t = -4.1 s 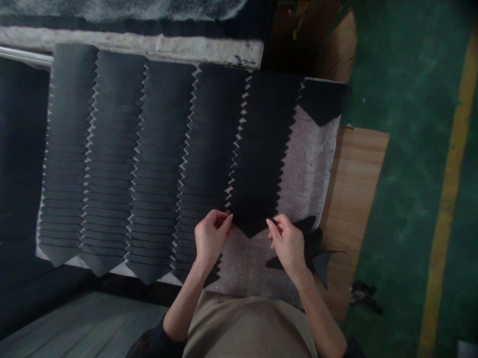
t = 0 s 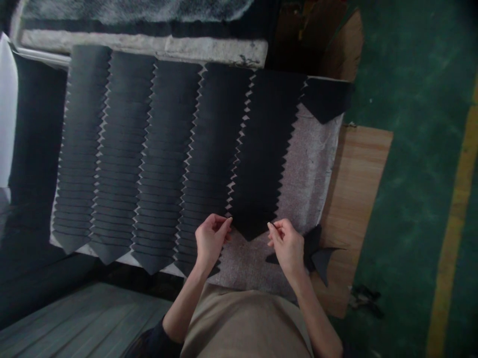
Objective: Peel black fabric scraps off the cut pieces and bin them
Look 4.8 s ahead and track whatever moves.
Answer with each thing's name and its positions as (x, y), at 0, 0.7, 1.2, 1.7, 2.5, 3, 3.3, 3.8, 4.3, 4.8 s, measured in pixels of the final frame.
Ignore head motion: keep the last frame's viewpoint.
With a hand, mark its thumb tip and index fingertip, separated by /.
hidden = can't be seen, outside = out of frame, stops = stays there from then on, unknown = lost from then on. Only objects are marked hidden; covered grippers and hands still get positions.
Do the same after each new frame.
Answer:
black triangular fabric piece: (321, 263) (321, 263) (321, 263) (321, 263) (331, 256) (263, 265) (246, 251) (245, 239) (247, 238) (248, 236)
left hand: (232, 218)/(228, 224) (228, 218)/(225, 221) (230, 243)/(239, 226) (235, 242)/(242, 225) (262, 262)/(271, 256) (259, 258)/(263, 255) (239, 247)/(237, 255) (235, 234)/(234, 247) stops
right hand: (270, 224)/(273, 231) (270, 222)/(275, 226) (270, 223)/(276, 226) (278, 250)/(276, 251) (330, 261)/(332, 259) (270, 280)/(271, 260) (260, 249)/(260, 250) (261, 238)/(260, 239) (262, 236)/(260, 236) (262, 234)/(260, 234)

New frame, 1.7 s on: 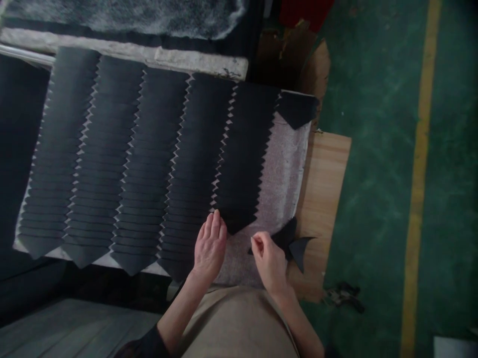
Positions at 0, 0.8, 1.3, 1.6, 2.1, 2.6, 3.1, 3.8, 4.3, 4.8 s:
black triangular fabric piece: (298, 252) (304, 243) (244, 253) (229, 242) (229, 232) (231, 230) stops
left hand: (219, 235)/(226, 219) (243, 250)/(251, 244) (239, 245)/(244, 244) (222, 237)/(221, 247) (219, 227)/(218, 240) (220, 226)/(218, 238) (221, 227)/(218, 239) (222, 227)/(217, 240) (220, 233)/(222, 223) (224, 238)/(227, 227)
right hand: (258, 239)/(256, 240) (303, 247)/(305, 246) (250, 266)/(252, 249) (241, 239)/(242, 241) (243, 230)/(242, 230) (244, 228)/(242, 228) (244, 226)/(242, 226) (248, 224)/(252, 218) (279, 231)/(283, 227) (276, 235)/(289, 236)

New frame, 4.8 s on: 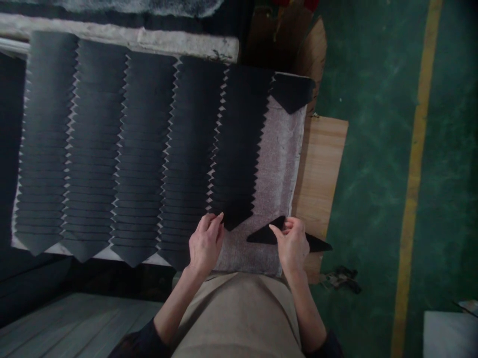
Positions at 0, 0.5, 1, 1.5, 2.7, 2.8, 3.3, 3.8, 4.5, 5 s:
black triangular fabric piece: (267, 234) (271, 234) (275, 234) (282, 236) (226, 227) stops
left hand: (222, 226)/(225, 215) (251, 244)/(248, 237) (255, 245)/(253, 243) (267, 248)/(266, 253) (210, 218)/(207, 225) (211, 218)/(207, 225) (210, 219)/(206, 224) (206, 244)/(215, 233) (207, 244)/(218, 229) (207, 242)/(217, 225)
right hand: (273, 221)/(286, 221) (278, 233)/(283, 230) (276, 238)/(280, 234) (282, 243)/(275, 228) (243, 220)/(245, 225) stops

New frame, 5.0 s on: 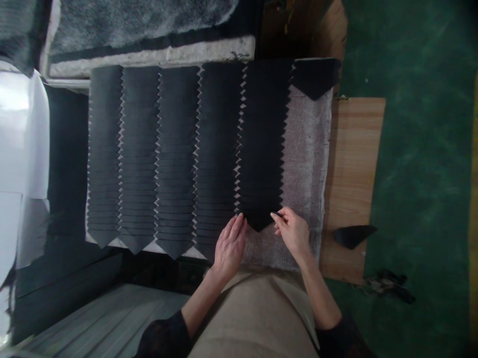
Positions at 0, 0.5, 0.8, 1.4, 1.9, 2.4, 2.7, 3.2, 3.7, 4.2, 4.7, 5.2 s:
black triangular fabric piece: (353, 236) (353, 236) (353, 236) (353, 236) (357, 231) (263, 247) (256, 232) (257, 227) (257, 227) stops
left hand: (239, 236)/(247, 220) (242, 233)/(246, 220) (242, 232)/(249, 218) (244, 232)/(260, 217) (248, 230)/(264, 216) (252, 242)/(250, 243) (241, 226)/(238, 229) (240, 219)/(238, 225) (240, 217)/(237, 223) (238, 220)/(235, 222) (244, 243)/(252, 232) (243, 244)/(252, 231)
right hand: (273, 213)/(276, 220) (273, 213)/(276, 220) (273, 213)/(276, 219) (281, 217)/(282, 212) (350, 240)/(351, 233) (271, 242)/(274, 242) (267, 229)/(269, 232) (271, 223)/(273, 228) (272, 221)/(275, 224) stops

